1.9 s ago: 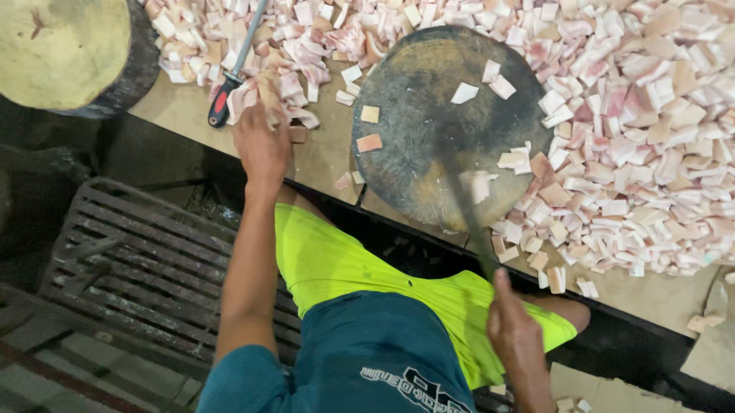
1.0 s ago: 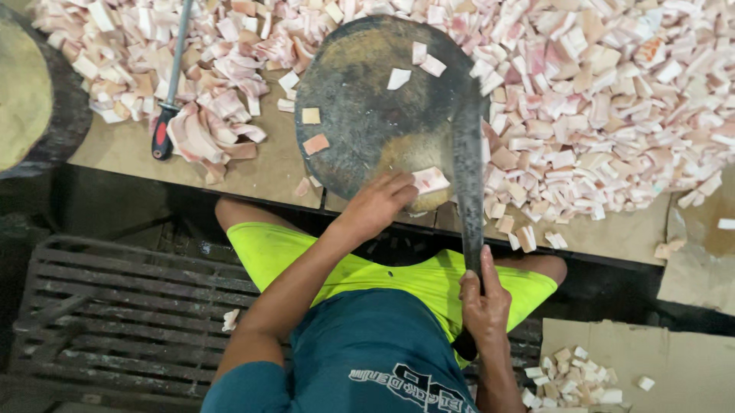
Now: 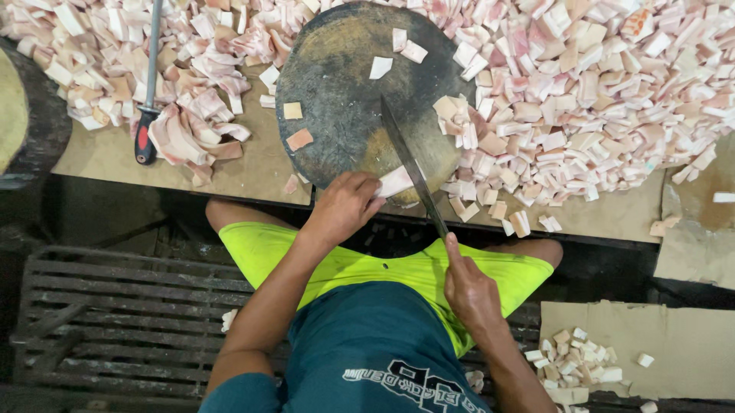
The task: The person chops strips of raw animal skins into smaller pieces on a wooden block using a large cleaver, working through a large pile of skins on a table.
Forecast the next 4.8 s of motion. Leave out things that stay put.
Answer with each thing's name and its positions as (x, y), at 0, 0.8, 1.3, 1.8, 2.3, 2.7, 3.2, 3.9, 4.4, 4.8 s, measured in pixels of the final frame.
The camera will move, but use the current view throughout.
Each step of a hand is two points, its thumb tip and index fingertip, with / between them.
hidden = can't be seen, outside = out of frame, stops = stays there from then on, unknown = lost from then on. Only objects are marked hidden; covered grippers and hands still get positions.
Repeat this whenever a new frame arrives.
large cleaver: (421, 189) (469, 177) (433, 189) (465, 175) (481, 179) (466, 192) (453, 180) (427, 194) (420, 190) (429, 190)
pink-flecked skin strip: (396, 181) (385, 186) (379, 187) hidden hidden hidden hidden hidden hidden hidden
wide pink and white skin strip: hidden hidden hidden (168, 137) (237, 134) (400, 180) (401, 180) (396, 188) (396, 186) (388, 191)
left hand: (381, 203)/(376, 189) (386, 207)/(375, 196) (359, 198)/(351, 183) (191, 158)/(171, 139) (217, 150)/(217, 127) (383, 205)/(379, 177) (373, 208)/(385, 181) (382, 205)/(388, 181) (388, 204)/(388, 185) (376, 211)/(373, 194)
right hand: (453, 269)/(453, 234) (473, 274)/(490, 255) (457, 270)/(465, 243) (481, 242)/(487, 213) (483, 255)/(495, 227) (473, 263)/(484, 236) (473, 263)/(478, 241) (456, 267)/(457, 238) (450, 271)/(450, 238) (450, 267)/(454, 240)

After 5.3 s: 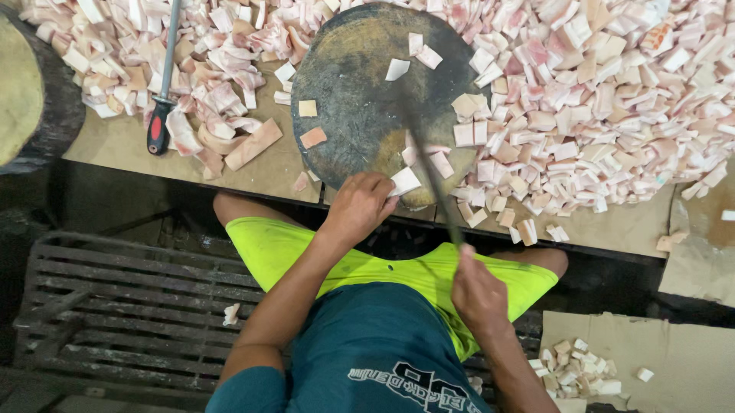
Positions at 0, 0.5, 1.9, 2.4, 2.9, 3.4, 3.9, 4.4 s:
large cleaver: (436, 189) (456, 188) (476, 190) (441, 188) (432, 187) (424, 193) (413, 197) (415, 211)
flat tan and white skin strip: (254, 145) (254, 145) (416, 180) (417, 182) (410, 182) (407, 183) (394, 187) (413, 180)
left hand: (394, 200)/(391, 190) (396, 207)/(386, 188) (388, 193)/(404, 176) (387, 200)/(390, 186) (392, 200)/(391, 190) (394, 200)/(389, 194) (393, 201)/(386, 197) (243, 155)/(242, 130)
right hand: (461, 263)/(464, 243) (465, 276)/(479, 261) (474, 260)/(492, 230) (471, 277)/(473, 242) (461, 271)/(461, 238) (456, 275)/(457, 240) (448, 276)/(446, 242) (459, 283)/(456, 256)

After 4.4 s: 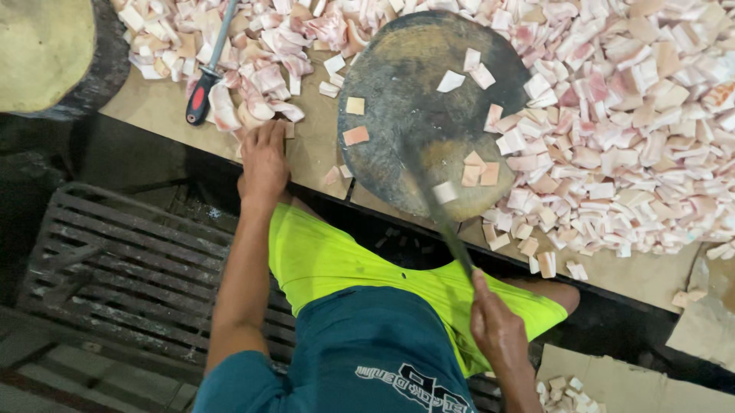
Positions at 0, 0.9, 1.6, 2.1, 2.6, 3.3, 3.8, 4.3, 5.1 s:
large cleaver: (442, 224) (498, 218) (512, 209) (496, 210) (488, 205) (455, 222) (502, 200) (516, 215) (422, 209)
short tan and white skin strip: (273, 130) (441, 187) (448, 202) (443, 198) (434, 201) (426, 204) hidden hidden hidden
long pink skin strip: hidden hidden hidden hidden hidden hidden (252, 108) (411, 163) (433, 176)
left hand: (281, 145)/(284, 120) (457, 215)/(461, 182) (426, 216)/(430, 195) (427, 216)/(421, 207) (427, 216)/(421, 209) (377, 177)/(378, 164) (256, 96)/(249, 90) (398, 161)/(402, 154) (370, 207)/(370, 185)
right hand: (478, 301)/(479, 273) (490, 285)/(510, 259) (509, 291)/(526, 268) (499, 291)/(515, 267) (497, 294)/(512, 272) (474, 306)/(485, 281) (510, 273)/(521, 247) (509, 293)/(527, 266) (450, 288)/(453, 258)

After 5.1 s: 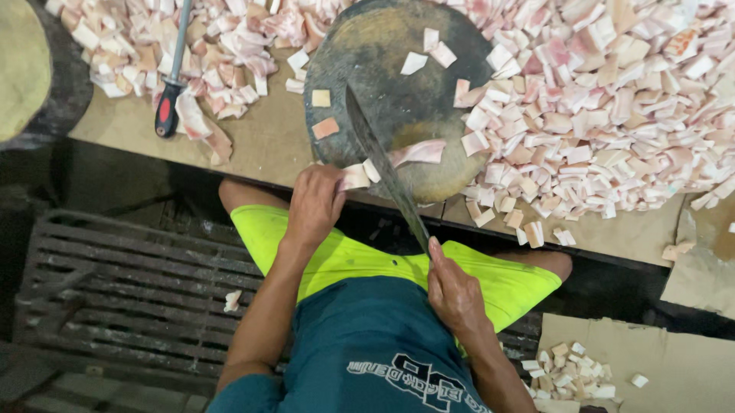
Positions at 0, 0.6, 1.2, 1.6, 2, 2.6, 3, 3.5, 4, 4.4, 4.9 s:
large cleaver: (399, 193) (400, 197) (392, 191) (458, 198) (495, 201) (478, 192) (455, 190) (447, 185) (438, 183) (488, 178) (488, 178)
long pink skin strip: (402, 157) (409, 149) (409, 149) (409, 149) (441, 172) (436, 179) (429, 183) (427, 184) (429, 182) (425, 180) (417, 183)
curved pale skin strip: hidden (335, 156) (333, 183) (316, 159) (297, 134) stops
left hand: (345, 196)/(342, 173) (321, 162)/(318, 147) (325, 176)/(322, 175) (368, 162)/(340, 116) (423, 178)/(428, 162) (401, 196)/(400, 177) (391, 198)/(399, 179) (402, 201)/(406, 182) (407, 199)/(408, 185) (410, 200)/(409, 187) (406, 203)/(400, 191)
right hand: (433, 269)/(432, 238) (440, 274)/(437, 239) (425, 269)/(424, 236) (467, 279)/(480, 252) (490, 273)/(508, 247) (489, 266)/(497, 236) (474, 269)/(480, 237) (470, 268)/(474, 235) (469, 267)/(469, 234) (483, 263)/(503, 245) (482, 271)/(504, 250)

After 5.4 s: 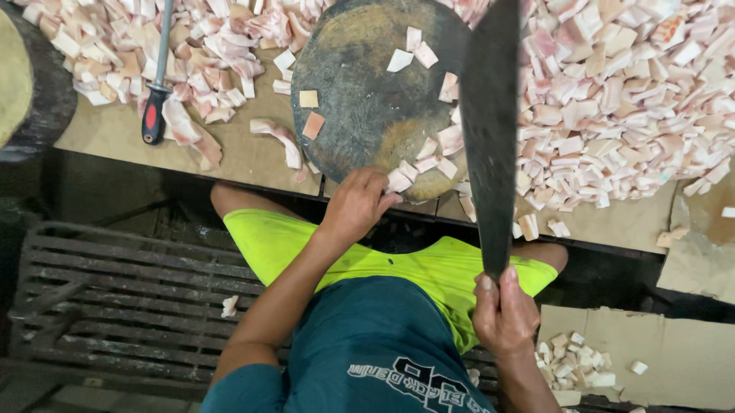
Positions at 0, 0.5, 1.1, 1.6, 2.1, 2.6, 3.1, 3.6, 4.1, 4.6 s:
large cleaver: (491, 166) (456, 190) (522, 118) (526, 165) (538, 172) (505, 178) (490, 180) (483, 181) (474, 183) (472, 181)
curved pale skin strip: (283, 135) (283, 135) (271, 134) (356, 119) (427, 173) (417, 179) (408, 181) (400, 183) (399, 182) (391, 184)
left hand: (398, 200)/(385, 184) (384, 203)/(374, 186) (288, 148)/(275, 131) (354, 171)/(357, 152) (387, 201)/(399, 186) (390, 194)/(392, 176) (388, 195)/(390, 175) (388, 195)/(389, 175) (391, 198)/(388, 179) (387, 198)/(382, 185)
right hand: (487, 280)/(512, 266) (477, 273)/(488, 248) (538, 187)/(549, 156) (504, 245)/(531, 217) (517, 270)/(545, 250) (506, 268)/(522, 244) (498, 271)/(511, 247) (488, 273)/(503, 251) (481, 277)/(493, 260) (485, 274)/(499, 250)

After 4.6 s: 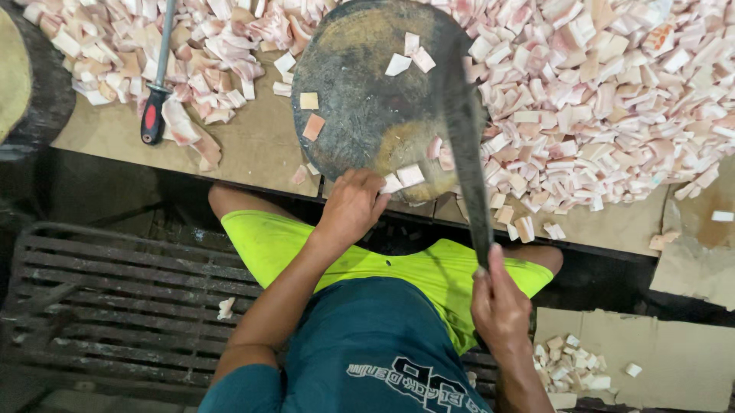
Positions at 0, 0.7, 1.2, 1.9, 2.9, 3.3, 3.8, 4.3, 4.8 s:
large cleaver: (471, 181) (423, 207) (491, 170) (504, 190) (512, 194) (519, 166) (467, 204) (661, 222) (483, 198)
curved pale skin strip: (390, 184) (375, 189) hidden hidden hidden hidden hidden hidden hidden
curled tan skin strip: (193, 135) (193, 135) (179, 134) (213, 148) stops
ragged fatty skin strip: hidden hidden hidden (226, 92) (459, 146) (454, 145) (398, 181) (429, 171) (414, 185)
left hand: (387, 198)/(382, 185) (336, 180)/(313, 175) (186, 134)/(173, 127) (206, 118)/(200, 82) (434, 185)/(422, 118) (405, 167)/(408, 144) (386, 203)/(392, 175) (406, 189)/(415, 179) (393, 202)/(399, 184)
right hand: (483, 274)/(498, 250) (454, 290)/(458, 261) (505, 242)/(511, 216) (500, 261)/(514, 232) (500, 266)/(520, 241) (509, 267)/(533, 250) (483, 280)/(491, 252) (552, 295)/(605, 295) (492, 282)/(507, 256)

